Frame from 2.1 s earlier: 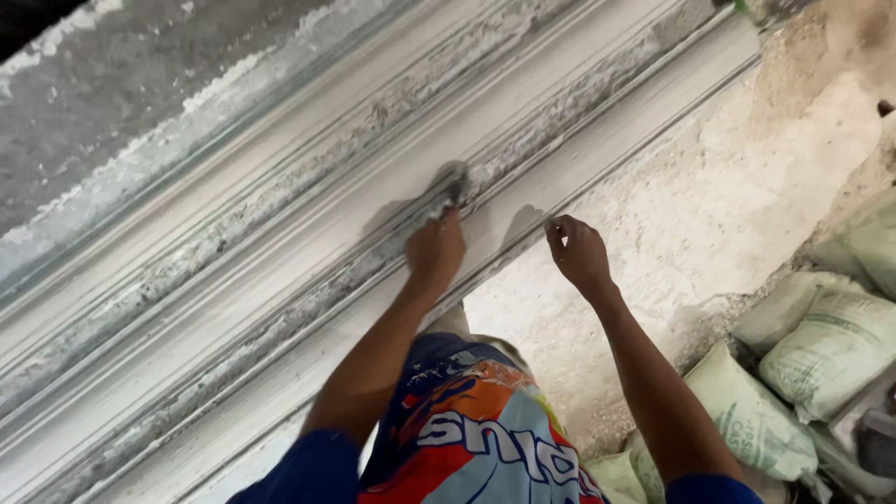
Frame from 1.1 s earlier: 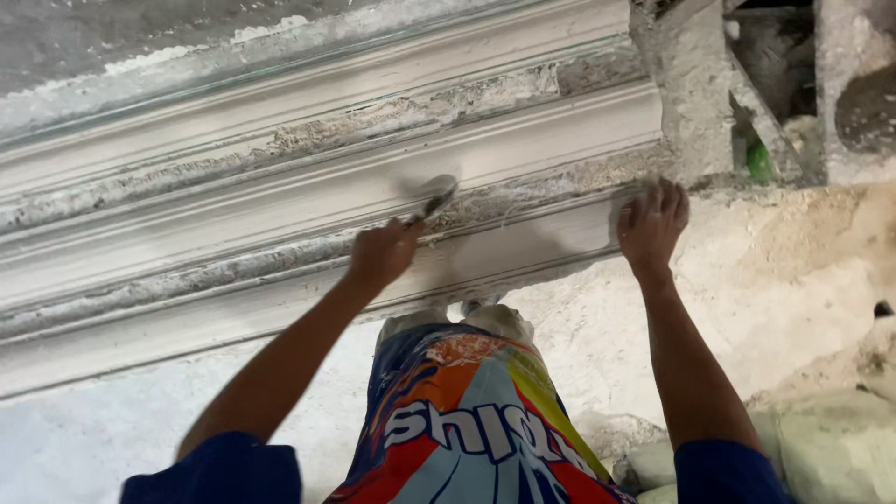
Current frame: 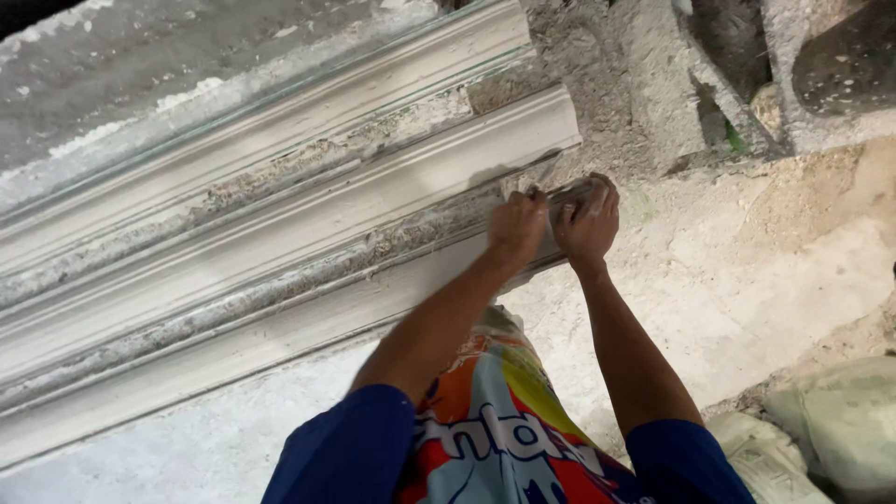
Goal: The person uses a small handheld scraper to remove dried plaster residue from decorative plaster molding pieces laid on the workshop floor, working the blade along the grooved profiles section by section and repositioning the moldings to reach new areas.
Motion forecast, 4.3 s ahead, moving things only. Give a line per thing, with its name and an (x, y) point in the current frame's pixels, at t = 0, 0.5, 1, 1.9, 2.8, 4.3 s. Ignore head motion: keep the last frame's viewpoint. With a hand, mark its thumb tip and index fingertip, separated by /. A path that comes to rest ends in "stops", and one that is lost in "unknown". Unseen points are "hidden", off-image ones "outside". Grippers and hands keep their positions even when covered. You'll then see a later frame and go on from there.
small handheld metal scraper: (533, 195) (569, 192) (456, 204) outside outside outside
left hand: (529, 210)/(528, 195) (564, 204)/(555, 194) (448, 242)/(454, 208) outside outside outside
right hand: (572, 198)/(589, 176) (565, 190)/(591, 175) (587, 192)/(598, 163) (154, 454)/(146, 435) outside outside

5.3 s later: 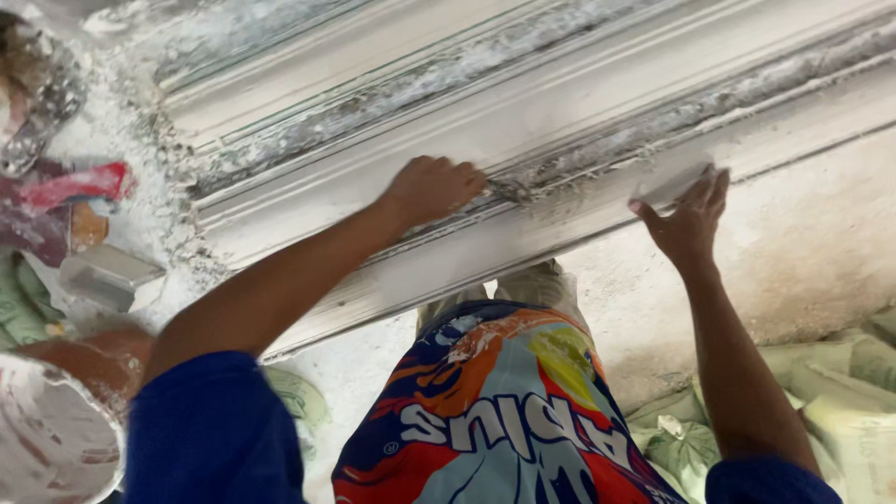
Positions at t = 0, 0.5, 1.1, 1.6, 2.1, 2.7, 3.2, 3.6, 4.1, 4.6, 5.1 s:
small handheld metal scraper: (497, 188) (616, 127) (780, 62) outside outside outside outside outside outside outside outside
left hand: (461, 192)/(470, 181) (587, 132)/(587, 121) (749, 69)/(754, 51) outside outside outside outside outside outside outside outside
right hand: (630, 207)/(719, 166) (607, 215)/(672, 174) (721, 154)/(807, 127) (770, 181)/(779, 151) outside outside outside outside outside outside outside

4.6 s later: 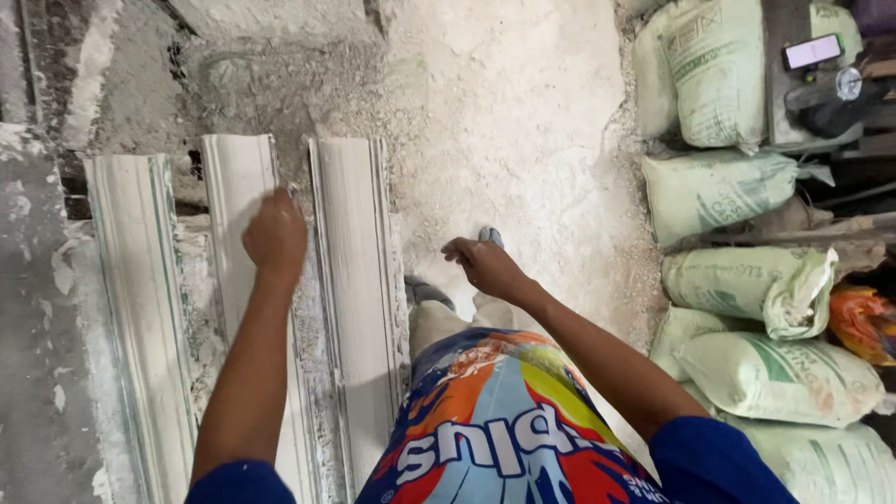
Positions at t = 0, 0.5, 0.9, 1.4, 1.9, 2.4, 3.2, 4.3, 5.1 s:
small handheld metal scraper: (293, 195) (303, 158) (395, 279) (435, 307) (428, 333) (421, 370) (415, 357) (398, 230) (394, 199)
left hand: (297, 204)/(286, 205) (322, 182)/(308, 165) (408, 313)/(391, 297) (465, 320)/(443, 322) (455, 346)/(437, 349) (453, 391)/(445, 381) (440, 384)/(430, 373) (420, 240)/(411, 226) (415, 212)/(409, 201)
right hand: (455, 255)/(445, 249) (446, 245)/(453, 245) (428, 192)/(426, 183) (322, 150)/(342, 149) (336, 146)/(359, 141) (348, 145)/(321, 91) (396, 235)/(359, 222) (402, 181)/(359, 165) (377, 88)/(370, 125)

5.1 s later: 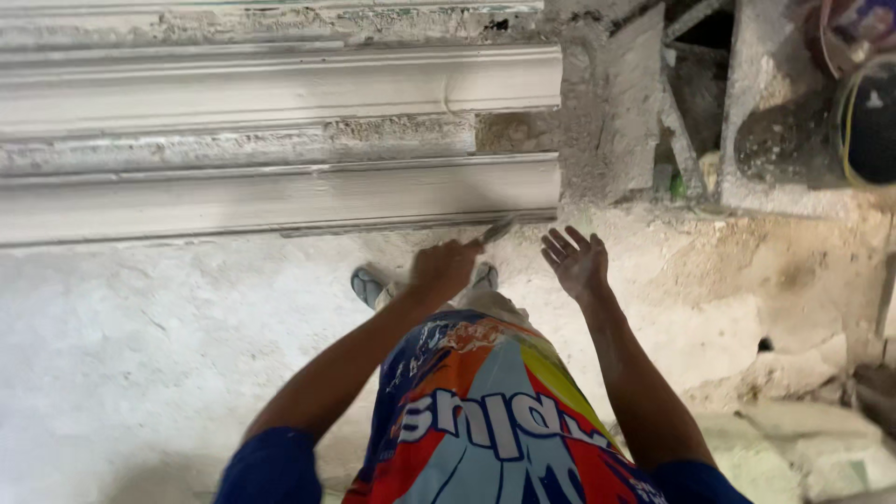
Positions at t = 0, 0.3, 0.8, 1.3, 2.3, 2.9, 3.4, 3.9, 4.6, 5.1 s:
small handheld metal scraper: (490, 234) (547, 228) (314, 249) (287, 244) (107, 255) outside outside outside outside outside
left hand: (478, 255)/(487, 248) (533, 253)/(540, 239) (365, 259)/(321, 256) (316, 251)/(268, 240) (144, 257)/(98, 250) (20, 268)/outside outside outside outside outside
right hand: (594, 221)/(559, 213) (579, 193)/(548, 196) (431, 195)/(425, 154) (409, 216)/(400, 172) (189, 216)/(159, 196) (87, 224)/(49, 205) (26, 235)/outside outside outside outside

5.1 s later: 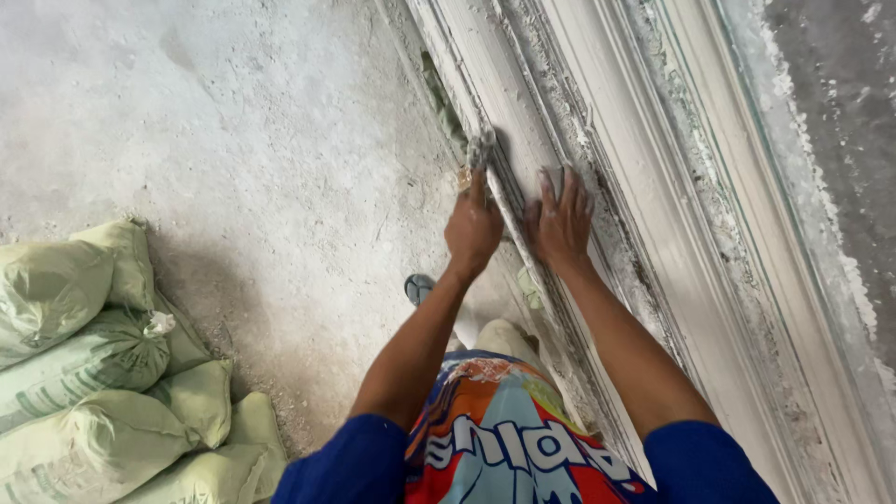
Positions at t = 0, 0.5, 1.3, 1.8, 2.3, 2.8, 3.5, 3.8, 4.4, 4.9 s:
small handheld metal scraper: (479, 157) (463, 134) (442, 80) (449, 104) (415, 35) outside outside outside outside outside
left hand: (493, 216)/(483, 181) (476, 186)/(460, 150) (453, 135)/(441, 97) (450, 129)/(437, 90) (428, 94)/(409, 61) (400, 22)/outside outside outside outside outside
right hand: (534, 202)/(543, 169) (529, 202)/(542, 167) (499, 126)/(509, 92) (487, 97)/(492, 64) (486, 99)/(491, 65) (453, 21)/outside outside outside outside outside

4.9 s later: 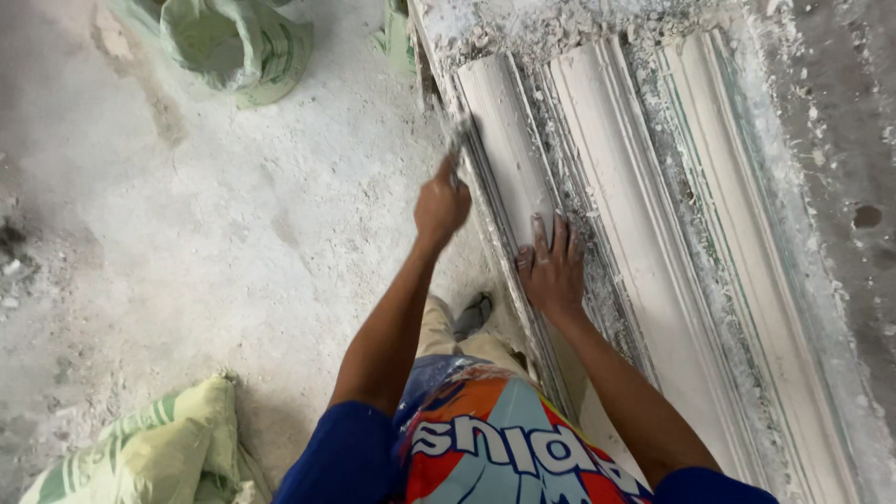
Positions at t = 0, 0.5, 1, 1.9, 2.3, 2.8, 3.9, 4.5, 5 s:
small handheld metal scraper: (456, 147) (444, 106) (503, 118) (724, 234) (747, 208) (728, 127) (713, 187) (752, 273) (814, 392)
left hand: (457, 193)/(452, 157) (450, 159)/(442, 125) (498, 143)/(497, 120) (704, 222)/(738, 205) (730, 199)/(725, 193) (738, 116)/(749, 73) (705, 176)/(709, 164) (746, 261)/(744, 258) (812, 391)/(811, 386)
right hand: (528, 247)/(540, 216) (532, 253)/(544, 225) (553, 260)/(556, 253) (704, 271)/(737, 242) (756, 224)/(754, 209) (722, 145)/(734, 140) (727, 438)/(749, 456) (711, 428)/(738, 450) (717, 440)/(744, 454)

